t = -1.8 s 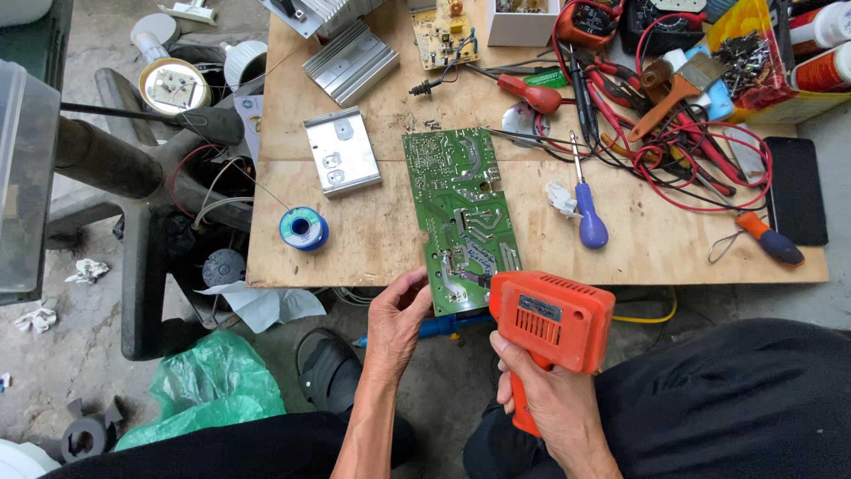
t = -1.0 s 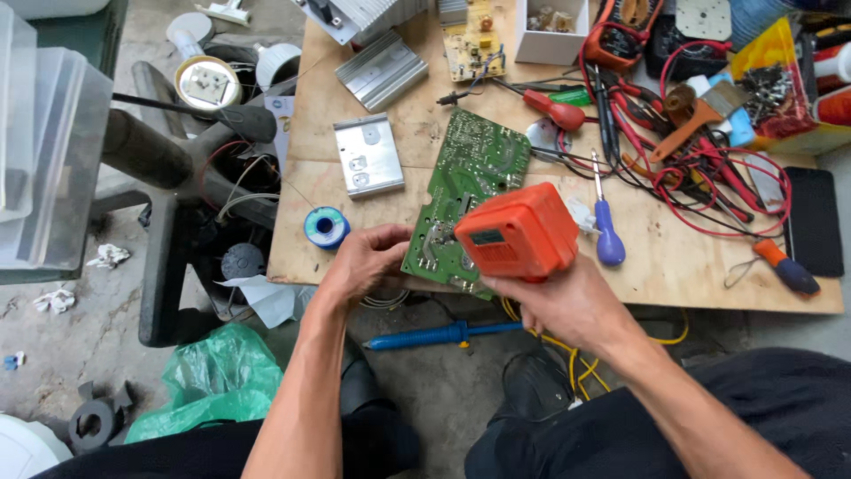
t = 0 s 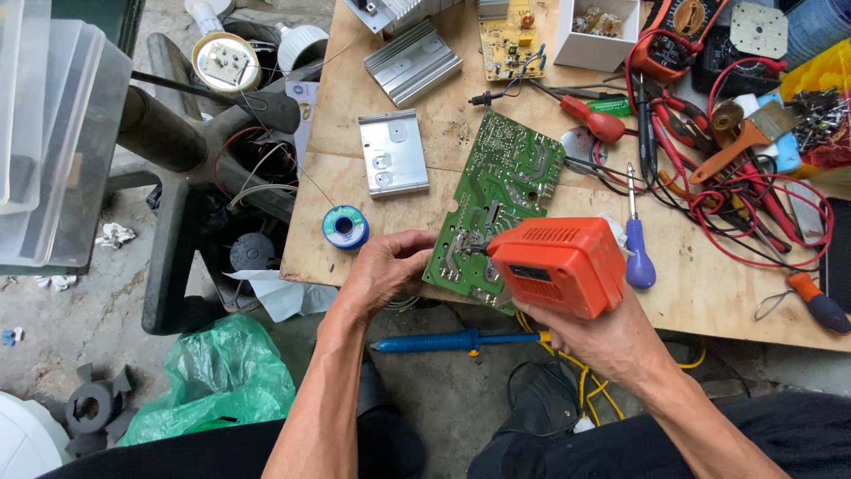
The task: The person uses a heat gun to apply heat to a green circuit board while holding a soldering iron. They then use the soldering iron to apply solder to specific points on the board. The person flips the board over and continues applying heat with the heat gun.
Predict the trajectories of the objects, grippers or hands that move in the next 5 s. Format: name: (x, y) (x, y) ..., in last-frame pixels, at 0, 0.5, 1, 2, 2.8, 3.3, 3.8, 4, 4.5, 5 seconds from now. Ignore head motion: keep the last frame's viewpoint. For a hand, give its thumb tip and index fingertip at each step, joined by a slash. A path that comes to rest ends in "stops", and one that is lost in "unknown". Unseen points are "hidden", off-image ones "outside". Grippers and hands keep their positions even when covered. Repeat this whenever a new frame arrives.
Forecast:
green circuit board: (497, 206) (499, 204) (498, 204) (501, 209) (504, 207) (505, 210) (502, 212) (505, 210) (522, 216) (525, 221)
orange soldering gun: (557, 267) (565, 266) (559, 271) (559, 280) (576, 273) (563, 278) (606, 278) (613, 275) (616, 325) (610, 335)
left hand: (448, 251)/(451, 236) (445, 242)/(452, 231) (442, 245)/(449, 234) (451, 255)/(456, 238) (451, 254)/(461, 240) (451, 249)/(446, 236) (444, 244)/(450, 238) (436, 244)/(451, 244) (474, 275)/(482, 261) (481, 274)/(485, 267)
right hand: (521, 301)/(535, 302) (525, 302)/(541, 320) (529, 300)/(542, 296) (534, 312)/(546, 294) (543, 308)/(554, 294) (541, 315)/(550, 283) (566, 307)/(566, 265) (563, 302)/(582, 332) (558, 336)/(558, 358) (556, 344)/(558, 372)

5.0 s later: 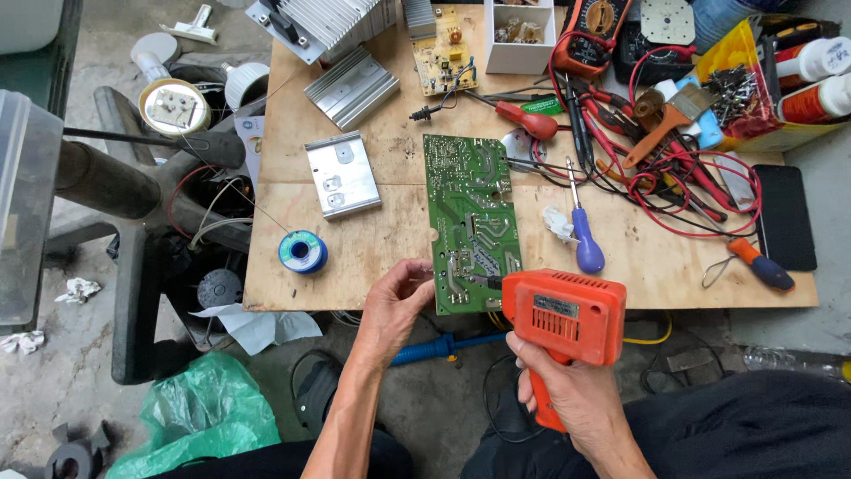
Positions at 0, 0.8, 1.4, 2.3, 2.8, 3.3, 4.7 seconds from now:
orange soldering gun: (561, 321) (566, 323) (570, 321) (566, 330) (568, 328) (575, 322) (579, 327)
left hand: (438, 279)/(441, 272) (443, 279)/(448, 278) (447, 280)/(450, 270) (452, 285)/(452, 272) (451, 282)/(452, 268) (457, 281)/(457, 261) (462, 282)/(461, 266)

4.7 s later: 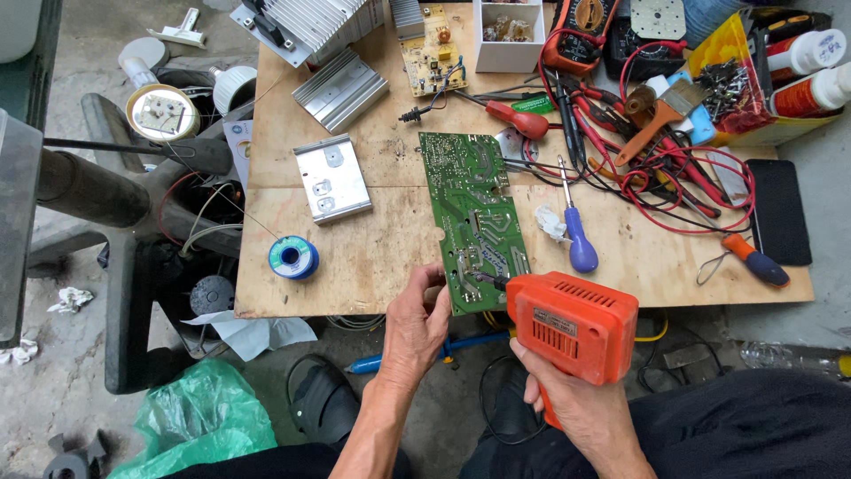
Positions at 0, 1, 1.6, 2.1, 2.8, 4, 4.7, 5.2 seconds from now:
orange soldering gun: (570, 329) (591, 332) (577, 335) (573, 333) (564, 327) (735, 359) (788, 325) (847, 248)
blue desoldering pump with yellow cap: (445, 346) (445, 346) (445, 346) (445, 346) (445, 346) (439, 346) (448, 363) (423, 331)
left hand: (452, 286)/(452, 270) (456, 291)/(458, 280) (443, 286)/(449, 271) (433, 278)/(442, 275) (380, 232)/(383, 216) (444, 358)/(432, 348) (435, 388)/(427, 357) (414, 374)/(402, 337)
right hand: (515, 344)/(525, 375) (532, 343)/(537, 375) (519, 351)/(531, 390) (517, 344)/(525, 382) (511, 340)/(516, 365) (653, 326)/(645, 361) (667, 309)/(677, 321) (732, 244)/(777, 228)

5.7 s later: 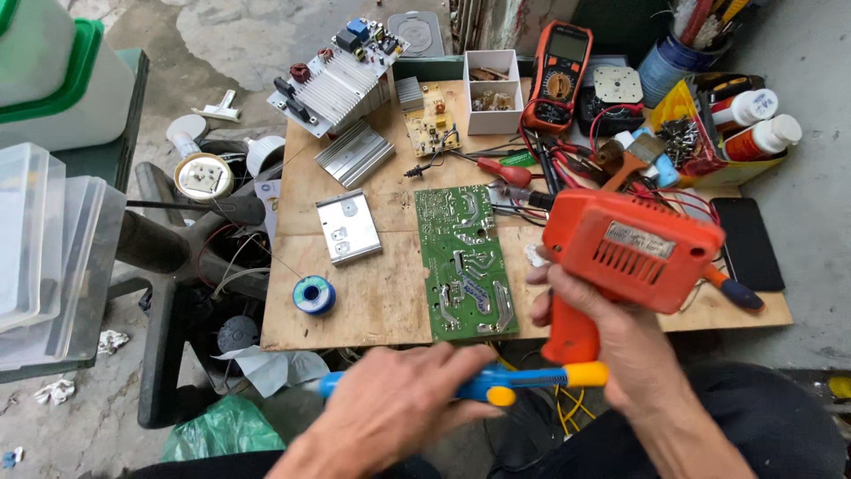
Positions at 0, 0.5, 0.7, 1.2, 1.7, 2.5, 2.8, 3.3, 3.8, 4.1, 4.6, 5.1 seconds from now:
orange soldering gun: (622, 255) (566, 286) (566, 288) (541, 286) (686, 270) (549, 351) (544, 347) (555, 346) (530, 350) (528, 349) (533, 354) (531, 358)
blue desoldering pump with yellow cap: (489, 382) (495, 382) (495, 387) (486, 391) (410, 309) (340, 252) (335, 254) (319, 263) (345, 274) (326, 278) (327, 280) (336, 279)
left hand: (500, 413)/(489, 355) (507, 408)/(487, 371) (509, 409)/(489, 371) (495, 407)/(484, 368) (446, 338)/(418, 287) (355, 220)/(345, 217) (357, 225)/(346, 216) (340, 234)/(321, 228) (372, 249)/(358, 250) (348, 247)/(346, 256) (353, 248)/(344, 261) (362, 246)/(354, 259)
right hand: (555, 275)/(544, 254) (509, 299)/(495, 305) (507, 300)/(493, 306) (488, 304)/(481, 306) (614, 260)/(619, 254) (507, 367)/(513, 388) (501, 361)/(505, 387) (509, 357)/(514, 391) (492, 368)/(500, 393) (489, 367)/(497, 388) (493, 368)/(500, 392) (493, 371)/(498, 384)

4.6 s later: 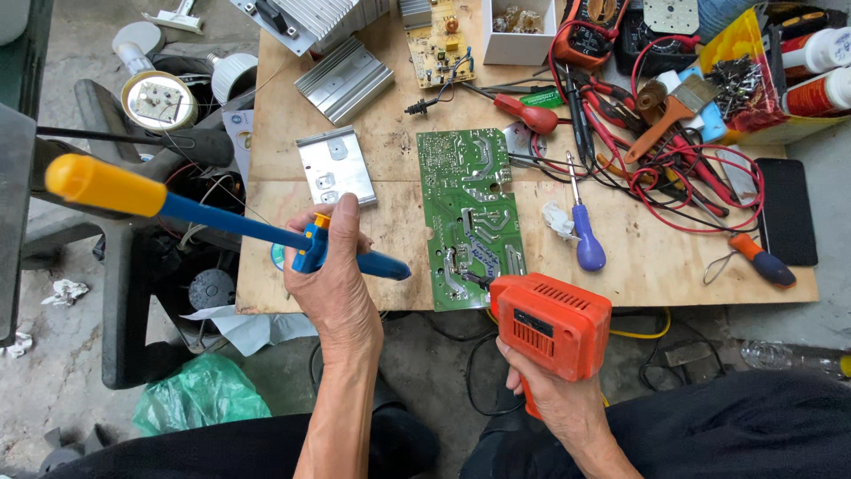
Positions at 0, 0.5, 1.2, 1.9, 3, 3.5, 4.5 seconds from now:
orange soldering gun: (549, 327) (545, 331) (542, 330) (523, 351) (546, 333) (550, 330) outside
left hand: (345, 201)/(334, 217) (358, 201)/(346, 216) (352, 201)/(346, 213) (350, 202)/(340, 214) (341, 201)/(340, 223) (332, 200)/(328, 226) (318, 209)/(334, 220)
right hand: (503, 341)/(508, 366) (503, 345)/(506, 357) (499, 348)/(506, 330) (501, 372)/(514, 349) (502, 350)/(512, 316) (507, 345)/(512, 368) (550, 28)/(555, 50)

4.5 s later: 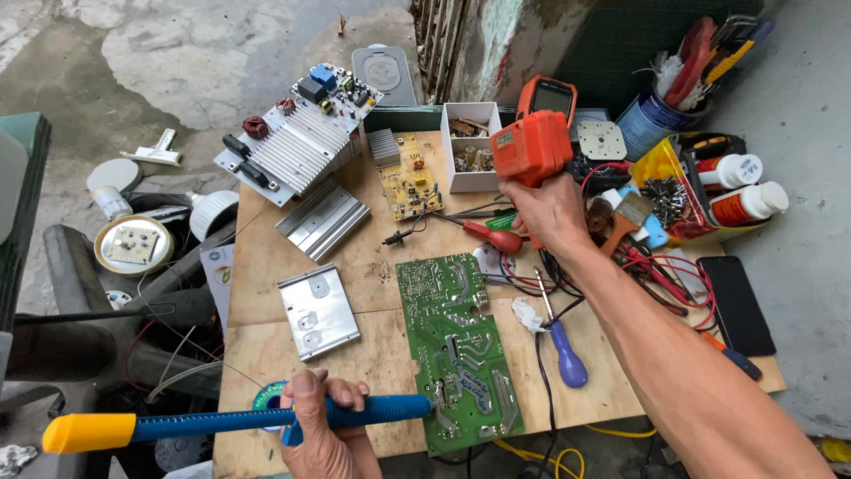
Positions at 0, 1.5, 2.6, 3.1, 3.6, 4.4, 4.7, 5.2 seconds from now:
orange soldering gun: (532, 149) (538, 464) (533, 459) (532, 460) (530, 457) (534, 459) stops
blue desoldering pump with yellow cap: (294, 418) (273, 464) (277, 455) (278, 454) (278, 453) (297, 436) (300, 432) (302, 429)
left hand: (305, 374)/(321, 378) (283, 412)/(294, 429) (283, 406)/(290, 425) (286, 404)/(293, 422) (286, 404)/(293, 427) (319, 388)/(317, 409) (323, 385)/(321, 403) (321, 382)/(318, 400)
right hand: (504, 184)/(511, 197) outside outside outside outside outside (494, 478)/outside (496, 478)/outside

